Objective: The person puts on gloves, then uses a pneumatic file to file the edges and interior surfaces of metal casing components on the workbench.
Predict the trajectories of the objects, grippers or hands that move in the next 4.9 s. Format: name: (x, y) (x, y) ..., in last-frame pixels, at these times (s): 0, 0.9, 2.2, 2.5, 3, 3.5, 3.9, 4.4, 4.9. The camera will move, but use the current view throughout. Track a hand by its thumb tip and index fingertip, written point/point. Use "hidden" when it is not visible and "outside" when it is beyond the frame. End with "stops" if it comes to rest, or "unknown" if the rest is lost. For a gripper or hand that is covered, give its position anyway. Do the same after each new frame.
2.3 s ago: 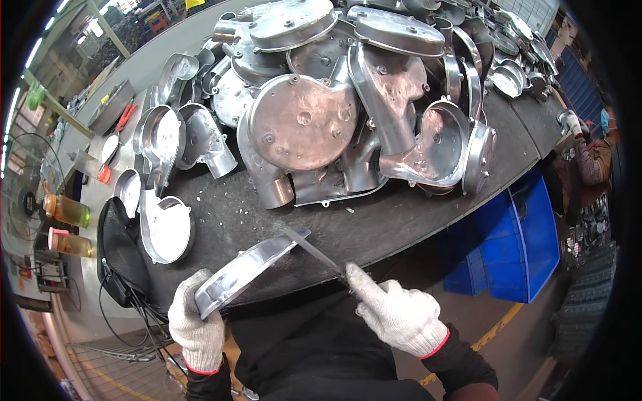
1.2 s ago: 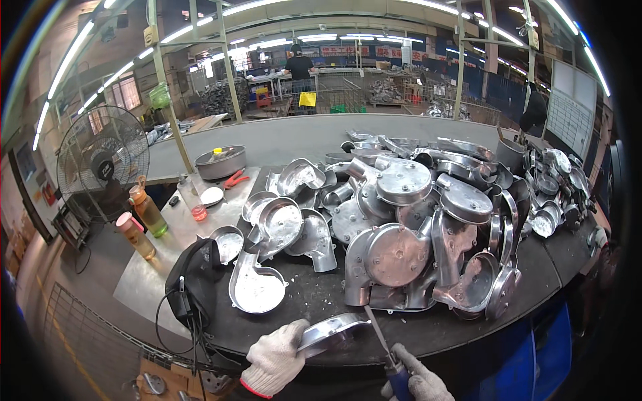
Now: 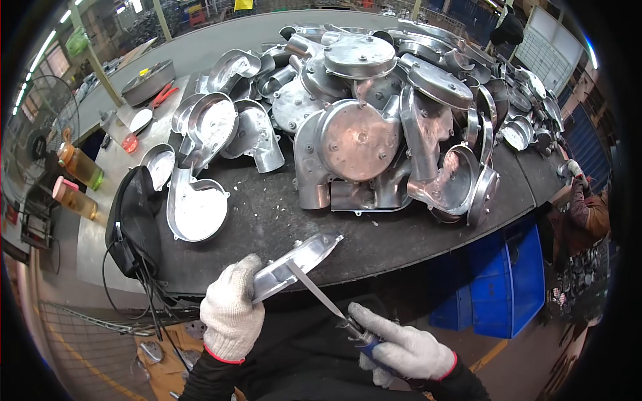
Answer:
silver metal casing: (295, 266) (312, 257) (365, 241) (338, 211) (255, 268) (250, 273) (250, 272) (253, 269) (268, 257)
blue-handled pneumatic file: (355, 330) (374, 318) (428, 268) (417, 279) (365, 278) (343, 304) (339, 305) (336, 306) (363, 281)
left hand: (246, 290)/(255, 262) (265, 280)/(274, 253) (335, 243)/(340, 222) (302, 241)/(300, 225) (226, 291)/(226, 276) (223, 295)/(221, 277) (220, 294)/(220, 275) (224, 294)/(222, 270) (236, 282)/(236, 257)
right hand: (377, 359)/(359, 313) (393, 347)/(379, 303) (420, 311)/(439, 252) (413, 308)/(426, 256) (378, 313)/(376, 261) (366, 328)/(348, 285) (358, 327)/(345, 281) (373, 312)/(325, 302) (382, 319)/(370, 275)

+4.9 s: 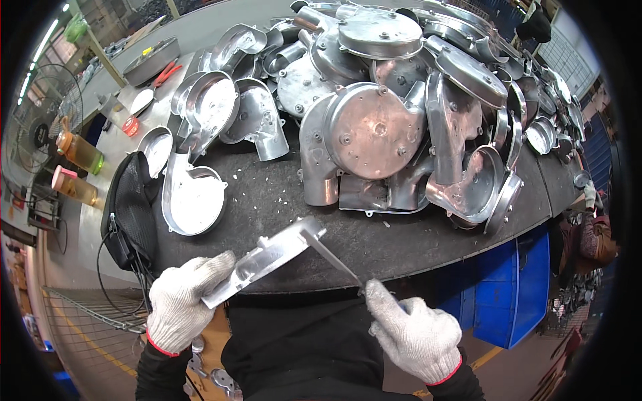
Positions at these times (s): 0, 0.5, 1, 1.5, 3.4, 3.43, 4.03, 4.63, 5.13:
silver metal casing: (265, 260) (264, 259) (269, 258) (283, 241) (289, 251) (289, 252) (284, 256) (283, 257) (279, 265)
blue-handled pneumatic file: (367, 292) (362, 307) (365, 302) (345, 308) (350, 306) (351, 306) (337, 334) (343, 321) (321, 346)
left hand: (229, 285)/(229, 259) (223, 284)/(225, 262) (233, 282)/(233, 258) (233, 281)/(234, 259) (238, 298)/(236, 277) (238, 297)/(235, 277) (226, 302)/(231, 279) (232, 301)/(231, 279) (232, 303)/(227, 283)
right hand: (383, 333)/(375, 287) (384, 335)/(367, 290) (383, 330)/(367, 286) (362, 344)/(351, 294) (364, 339)/(352, 300) (363, 339)/(350, 301) (356, 363)/(342, 314) (360, 360)/(344, 319) (341, 362)/(317, 325)

